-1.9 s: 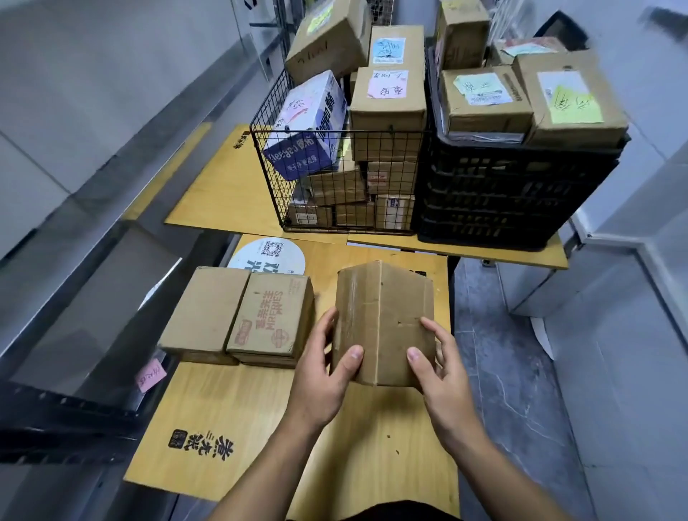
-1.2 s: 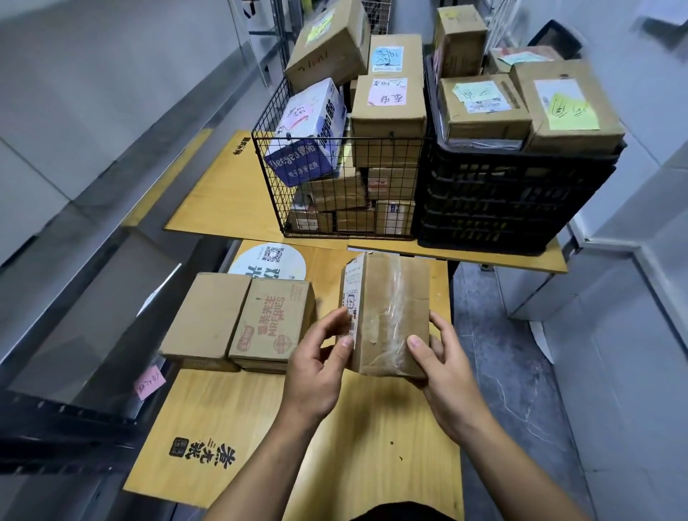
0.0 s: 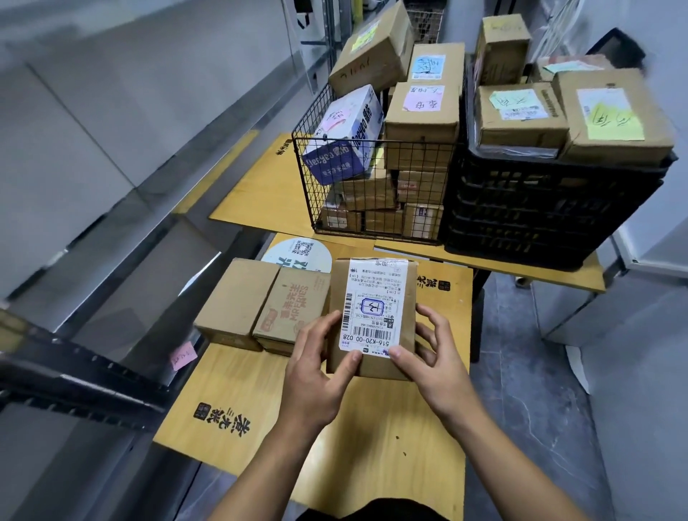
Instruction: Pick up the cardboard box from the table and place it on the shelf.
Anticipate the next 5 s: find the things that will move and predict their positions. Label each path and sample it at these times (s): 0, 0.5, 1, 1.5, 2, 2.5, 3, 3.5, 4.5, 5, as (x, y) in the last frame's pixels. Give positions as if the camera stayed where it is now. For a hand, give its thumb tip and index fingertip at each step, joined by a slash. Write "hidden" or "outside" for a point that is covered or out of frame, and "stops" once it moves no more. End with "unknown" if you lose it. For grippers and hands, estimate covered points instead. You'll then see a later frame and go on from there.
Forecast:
small taped cardboard box with white label: (372, 317) (320, 342) outside hidden hidden hidden hidden hidden hidden hidden
left hand: (358, 352)/(340, 308) (288, 380)/(272, 351) outside unknown
right hand: (385, 350)/(415, 304) (344, 364)/(357, 315) (40, 497)/(57, 402) unknown

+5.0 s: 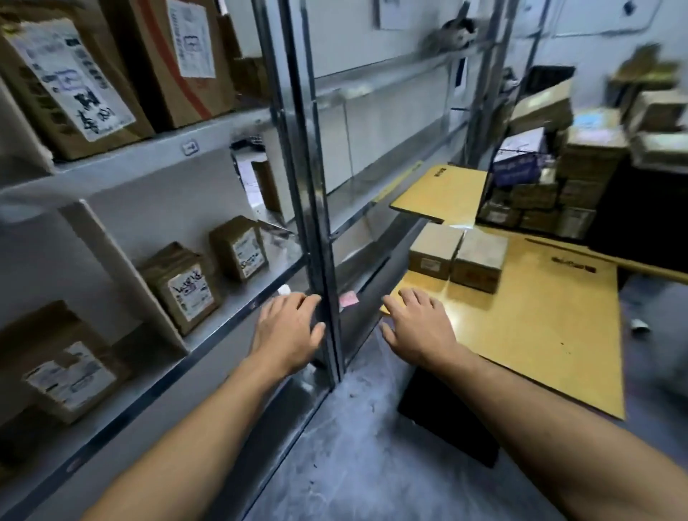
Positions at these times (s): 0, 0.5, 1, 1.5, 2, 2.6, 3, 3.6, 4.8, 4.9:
cardboard box with red print and torn label: (479, 259) (479, 259) (479, 259) (479, 259) (493, 264) (538, 241) (530, 235) (517, 222) (210, 364) (143, 419)
left hand: (324, 320)/(319, 296) (471, 277)/(464, 256) (485, 265)/(479, 253) (473, 251)/(470, 244) (488, 248)/(488, 243) (537, 230)/(526, 218) (535, 234)/(528, 215) (526, 233)/(518, 210) (202, 518)/(147, 490) outside
right hand: (380, 325)/(387, 302) (514, 291)/(518, 273) (520, 278)/(524, 266) (499, 256)/(503, 249) (510, 256)/(515, 252) (568, 252)/(572, 233) (561, 235)/(566, 220) (535, 233)/(552, 207) (264, 393)/(250, 336) (206, 452)/(192, 380)

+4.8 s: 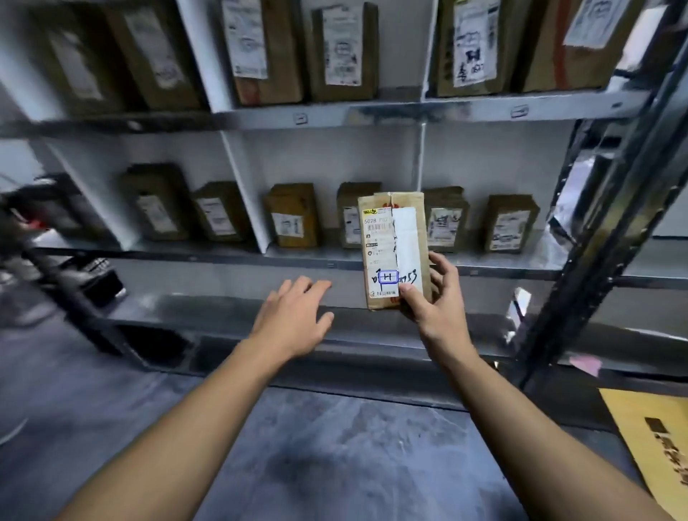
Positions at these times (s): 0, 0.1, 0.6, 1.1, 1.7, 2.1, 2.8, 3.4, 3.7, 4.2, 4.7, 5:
cardboard box with red print and torn label: (393, 250) (348, 244) (195, 219) (77, 165) outside outside outside outside outside outside hidden hidden
left hand: (332, 306)/(328, 274) (285, 307)/(280, 277) (139, 299)/(128, 274) (42, 245)/(24, 224) outside outside outside outside outside outside (77, 211)/(101, 198) (123, 293)/(152, 278)
right hand: (400, 285)/(425, 253) (353, 278)/(378, 245) (205, 246)/(226, 215) (95, 191)/(111, 164) outside outside outside outside outside outside/(1, 121) (86, 229)/(107, 220) (112, 326)/(137, 330)

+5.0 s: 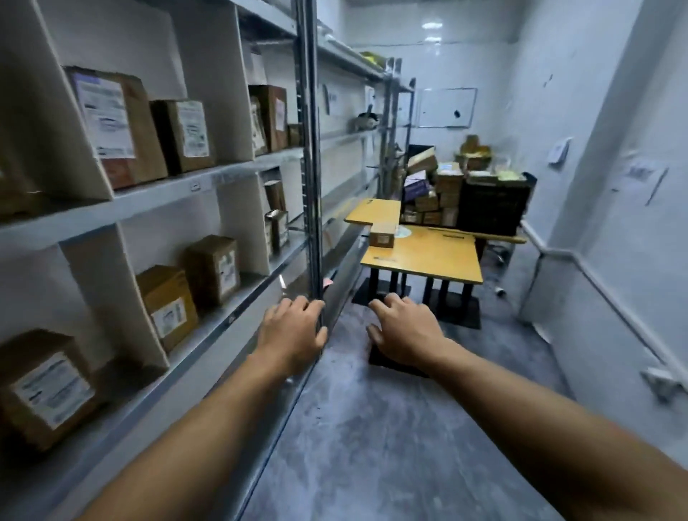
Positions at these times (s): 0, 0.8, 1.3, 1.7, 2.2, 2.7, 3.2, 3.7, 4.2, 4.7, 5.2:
plain cardboard box with blue-topped label: (382, 234) (382, 234) (382, 234) (382, 234) (382, 234) (386, 233) (388, 220) (408, 206) (414, 202) (403, 202) (392, 209)
left hand: (325, 326)/(322, 302) (370, 247)/(369, 239) (394, 228)/(393, 222) (394, 223)/(392, 217) (380, 221)/(378, 218) (376, 231)/(376, 229) (380, 215)/(379, 209) (404, 206)/(396, 202) (404, 200)/(407, 197) (399, 204)/(392, 195) (393, 215)/(386, 200)
right hand: (365, 322)/(372, 306) (395, 255)/(402, 250) (418, 232)/(424, 230) (414, 225)/(417, 223) (395, 223)/(398, 223) (389, 230)/(391, 230) (394, 221)/(396, 218) (420, 207)/(419, 204) (421, 206)/(424, 201) (421, 206)/(423, 195) (406, 213)/(409, 204)

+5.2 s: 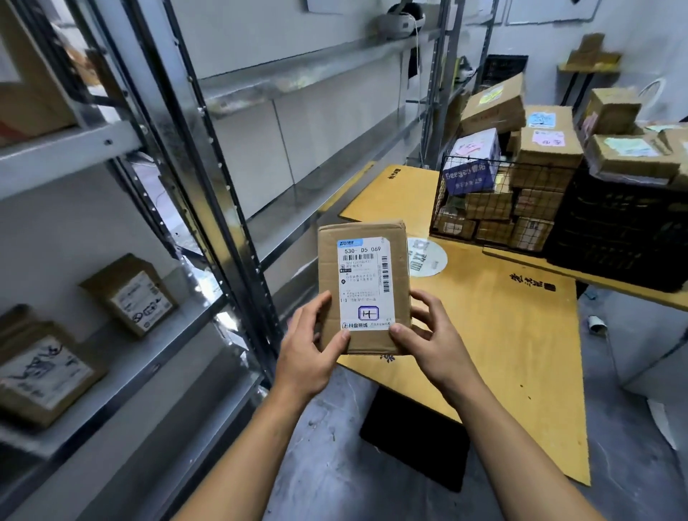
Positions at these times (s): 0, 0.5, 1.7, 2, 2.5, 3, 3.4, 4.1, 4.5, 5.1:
plain cardboard box with blue-topped label: (363, 288) (245, 326) hidden hidden hidden hidden hidden hidden hidden hidden
left hand: (348, 332)/(331, 290) (224, 385)/(198, 347) unknown
right hand: (389, 325)/(406, 290) (276, 363)/(289, 317) unknown

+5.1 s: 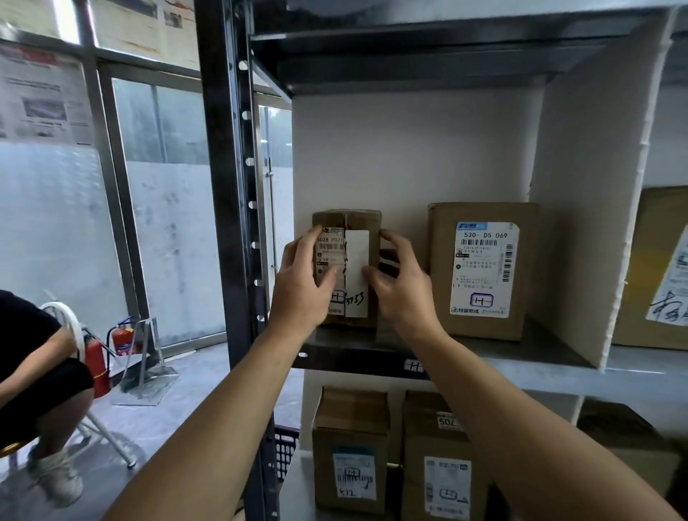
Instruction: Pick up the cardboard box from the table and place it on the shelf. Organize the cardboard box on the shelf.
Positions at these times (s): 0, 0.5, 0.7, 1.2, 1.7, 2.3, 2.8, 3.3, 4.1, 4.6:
cardboard box with yellow tape and handwritten label: (656, 269) (656, 269) (656, 269) (656, 269) (656, 269) (656, 269) (656, 269) (656, 269) (658, 267) outside
left hand: (338, 267)/(318, 226) (333, 263)/(312, 226) (345, 264)/(325, 227) (450, 280)/(433, 229) (457, 286)/(438, 233) (466, 325)/(453, 284) (625, 365)/(611, 311) outside (679, 235)/(662, 187) outside
right hand: (368, 265)/(381, 229) (379, 261)/(393, 225) (430, 253)/(442, 221) (519, 274)/(547, 236) (519, 278)/(545, 241) (536, 321)/(544, 285) outside outside outside outside

